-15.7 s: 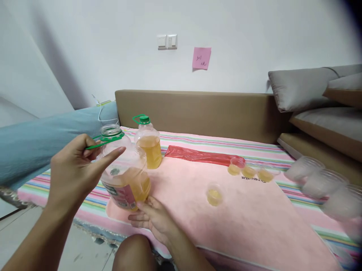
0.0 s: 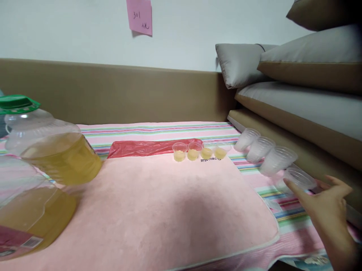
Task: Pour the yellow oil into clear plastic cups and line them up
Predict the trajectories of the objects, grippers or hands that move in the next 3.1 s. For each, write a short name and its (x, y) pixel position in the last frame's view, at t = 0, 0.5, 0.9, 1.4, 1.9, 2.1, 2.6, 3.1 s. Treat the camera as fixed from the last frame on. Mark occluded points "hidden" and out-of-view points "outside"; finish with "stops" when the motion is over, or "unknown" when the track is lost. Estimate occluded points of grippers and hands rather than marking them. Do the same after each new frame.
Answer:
empty clear plastic cup: (295, 181) (276, 178) (256, 174) (186, 207) (182, 213) (180, 215) stops

